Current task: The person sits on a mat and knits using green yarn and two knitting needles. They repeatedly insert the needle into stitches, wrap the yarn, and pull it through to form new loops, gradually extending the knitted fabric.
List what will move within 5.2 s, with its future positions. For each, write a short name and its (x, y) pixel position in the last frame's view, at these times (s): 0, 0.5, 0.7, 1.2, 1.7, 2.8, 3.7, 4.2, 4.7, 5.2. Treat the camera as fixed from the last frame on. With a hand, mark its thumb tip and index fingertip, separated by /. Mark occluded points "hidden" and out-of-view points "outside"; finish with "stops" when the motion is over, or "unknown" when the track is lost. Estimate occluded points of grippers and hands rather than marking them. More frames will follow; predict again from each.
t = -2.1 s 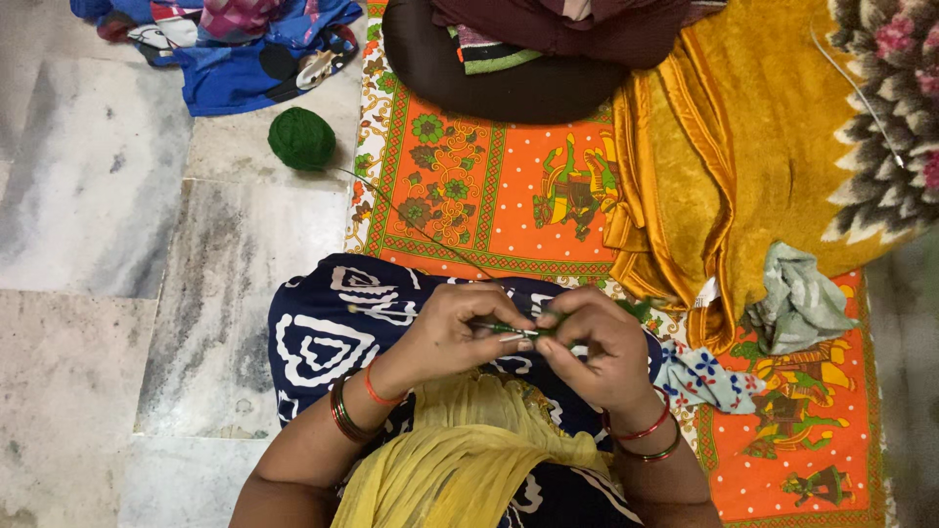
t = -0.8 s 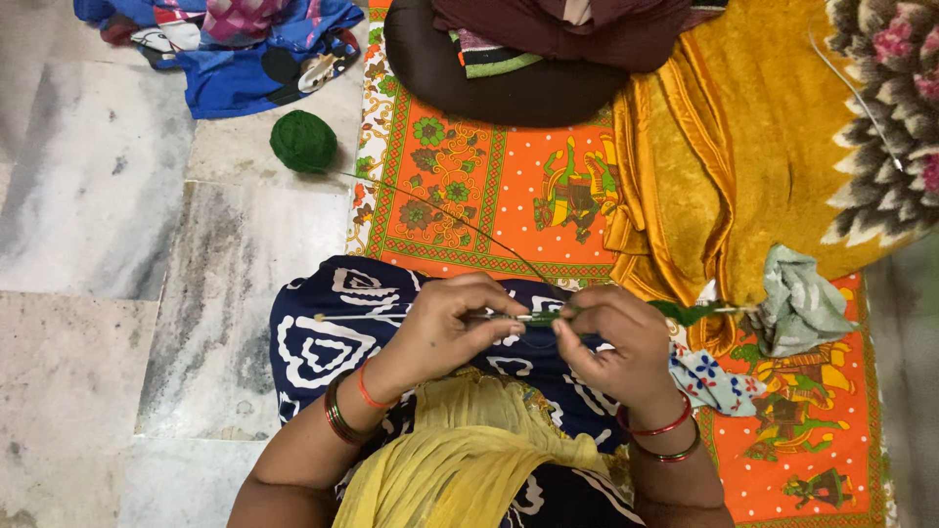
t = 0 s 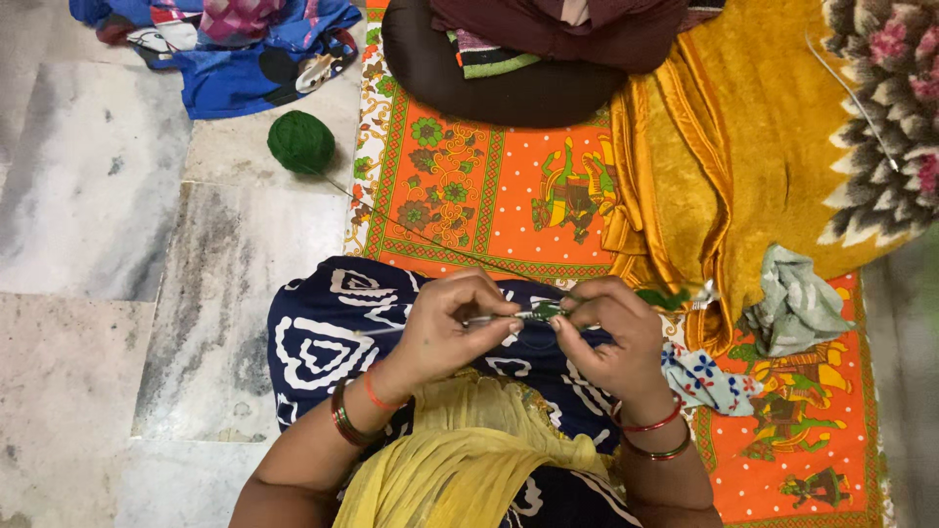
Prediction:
knitting needle with green knitted piece: (638, 301) (639, 313) (647, 314) (565, 330) (575, 321) (554, 334) (573, 327) (587, 320) (591, 323) (549, 338)
metal knitting needle: (467, 321) (462, 323) (449, 324) (477, 331) (448, 325) (462, 319) (447, 316) (468, 305) (450, 316) (454, 323)
left hand: (513, 325)/(509, 314) (513, 328)/(517, 311) (515, 334)/(519, 321) (520, 347)/(519, 338) (525, 329)/(531, 314) (518, 332)/(518, 326) (513, 322)/(503, 317) (514, 313)/(520, 300) (512, 325)/(513, 313) (523, 349)/(518, 336)
right hand: (558, 320)/(577, 326) (569, 319)/(589, 334) (558, 329)/(579, 345) (557, 343)/(581, 355) (555, 320)/(572, 329) (562, 329)/(567, 333) (536, 326)/(556, 332) (559, 309)/(574, 320) (551, 319)/(573, 327) (549, 341)/(559, 342)

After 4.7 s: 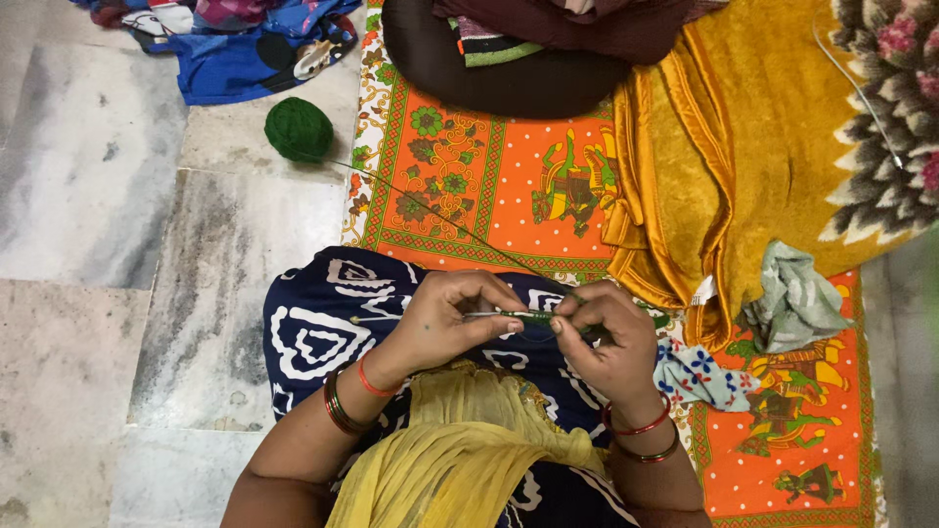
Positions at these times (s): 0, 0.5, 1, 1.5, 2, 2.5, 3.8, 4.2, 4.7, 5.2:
knitting needle with green knitted piece: (594, 324) (552, 339) (623, 309) (586, 319) (563, 333) (622, 312) (549, 336) (585, 319) (596, 319) (548, 333)
metal knitting needle: (452, 315) (455, 322) (462, 315) (457, 315) (451, 324) (461, 313) (468, 326) (450, 313) (460, 312) (432, 315)
left hand: (515, 325)/(516, 313) (525, 349)/(520, 336) (509, 331)/(517, 320) (512, 316)/(518, 304) (530, 345)/(525, 332) (510, 322)/(511, 314) (517, 339)/(519, 327) (515, 319)/(510, 310) (510, 320)/(519, 308) (511, 335)/(522, 317)
right hand: (554, 319)/(576, 328) (552, 342)/(562, 343) (550, 325)/(569, 332) (560, 314)/(579, 322) (540, 340)/(551, 342) (548, 322)/(567, 327) (538, 366)/(559, 368) (551, 318)/(566, 318) (553, 318)/(570, 326) (539, 331)/(554, 337)

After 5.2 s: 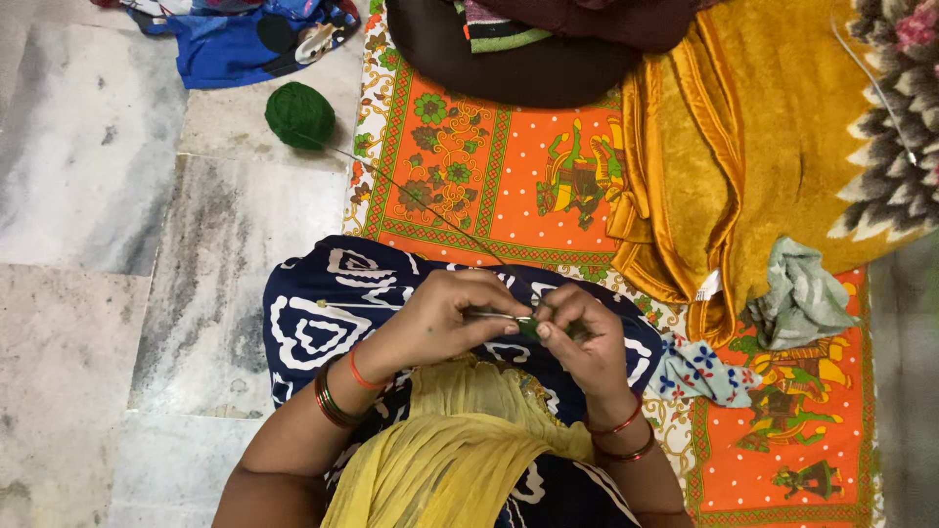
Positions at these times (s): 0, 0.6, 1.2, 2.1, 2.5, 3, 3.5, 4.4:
knitting needle with green knitted piece: (550, 329) (607, 318) (553, 318) (576, 328) (578, 320) (540, 328) (528, 322) (368, 215)
metal knitting needle: (433, 309) (418, 307) (438, 303) (447, 314) (456, 302) (487, 316) (544, 297) (622, 270)
left hand: (513, 331)/(525, 313) (507, 330)/(520, 314) (535, 348)/(533, 343) (503, 332)/(520, 320) (507, 309)/(512, 298) (516, 327)/(521, 302) (508, 279)/(511, 274) (356, 113)/(360, 118)
right hand: (541, 326)/(556, 333) (537, 327)/(558, 334) (529, 314)/(542, 319) (544, 332)/(560, 334) (544, 315)/(561, 320) (549, 312)/(556, 315) (531, 286)/(523, 281) (629, 271)/(629, 275)

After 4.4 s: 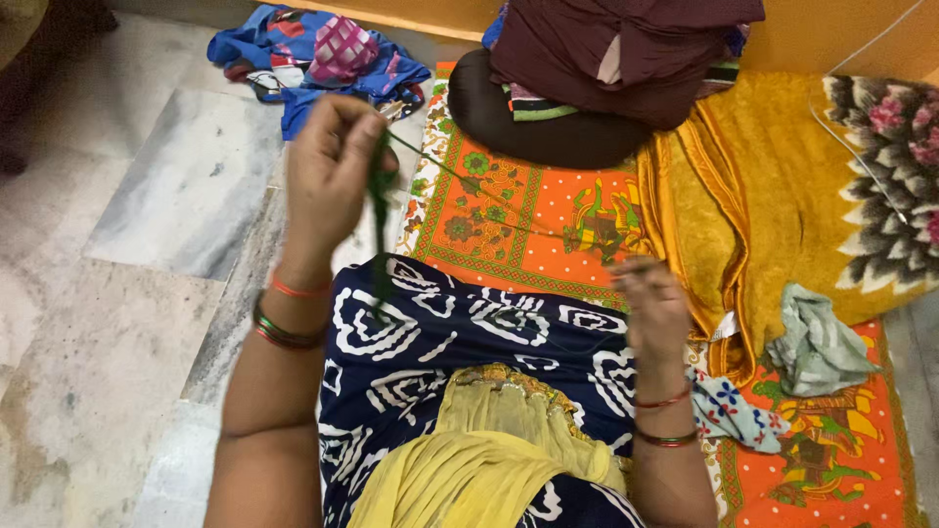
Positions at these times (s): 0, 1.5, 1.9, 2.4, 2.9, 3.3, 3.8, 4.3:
knitting needle with green knitted piece: (380, 220) (503, 289) (464, 298) (495, 289) (426, 313) stops
metal knitting needle: (624, 279) (589, 237) (624, 270) (652, 271) (605, 283) (567, 251) (581, 258) (641, 292)
left hand: (371, 123)/(375, 128) (621, 400)/(636, 393) (547, 288)/(549, 276) (496, 292)/(501, 280) (526, 292)/(528, 276) (517, 289)/(524, 274) (509, 280)/(514, 266) (511, 290)/(517, 272)
right hand: (630, 279)/(631, 283) (601, 250)/(591, 236) (581, 280)/(578, 277) (587, 263)/(590, 268) (548, 277)/(552, 280) (584, 280)/(567, 256) (601, 293)/(574, 256) (570, 289)/(548, 269)

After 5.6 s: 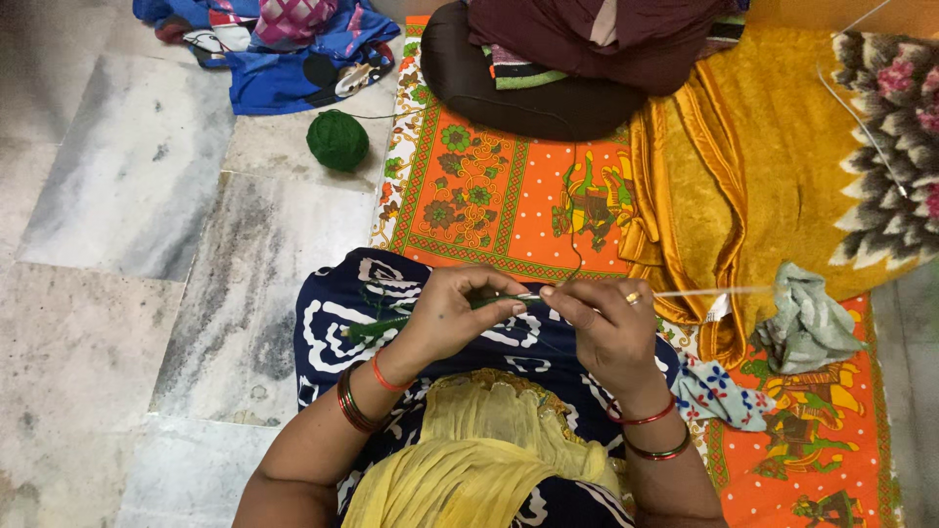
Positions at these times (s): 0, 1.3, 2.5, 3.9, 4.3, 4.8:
knitting needle with green knitted piece: (433, 315) (421, 304) (454, 319) (439, 311) stops
metal knitting needle: (653, 295) (534, 236) (651, 284) (591, 302) (650, 286) (657, 284)
right hand: (573, 303)/(545, 295) (507, 338)/(525, 344) (566, 294)/(586, 303) (549, 301)/(563, 305) (564, 294)/(582, 308) (553, 303)/(571, 318)

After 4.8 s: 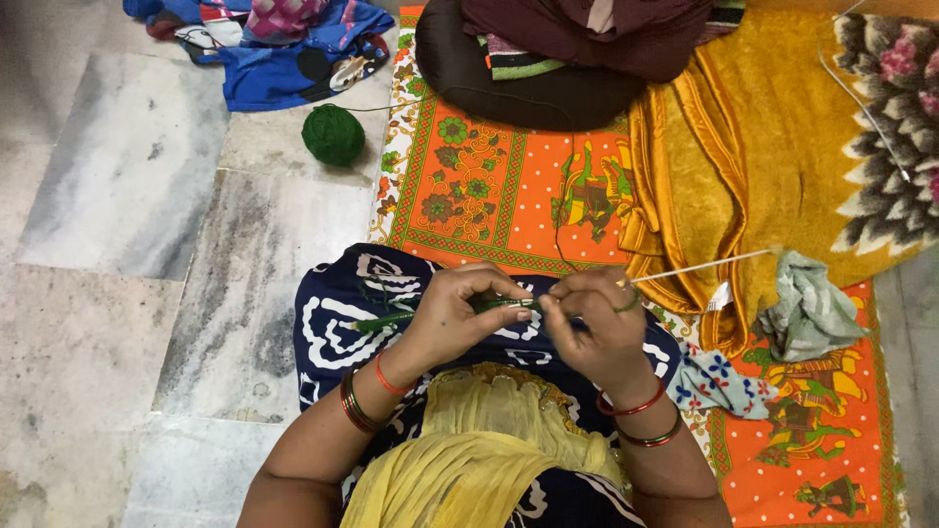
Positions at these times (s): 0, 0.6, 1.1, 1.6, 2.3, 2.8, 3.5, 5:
metal knitting needle: (653, 276) (619, 271) (582, 299) (655, 285) (607, 277) (574, 292) (611, 280) (540, 296)
right hand: (548, 297)/(566, 312) (554, 310)/(570, 316) (549, 303)/(563, 308) (560, 298)/(577, 312) (547, 312)/(566, 317) (548, 296)/(561, 300) (531, 315)/(547, 319) (511, 336)/(535, 340)

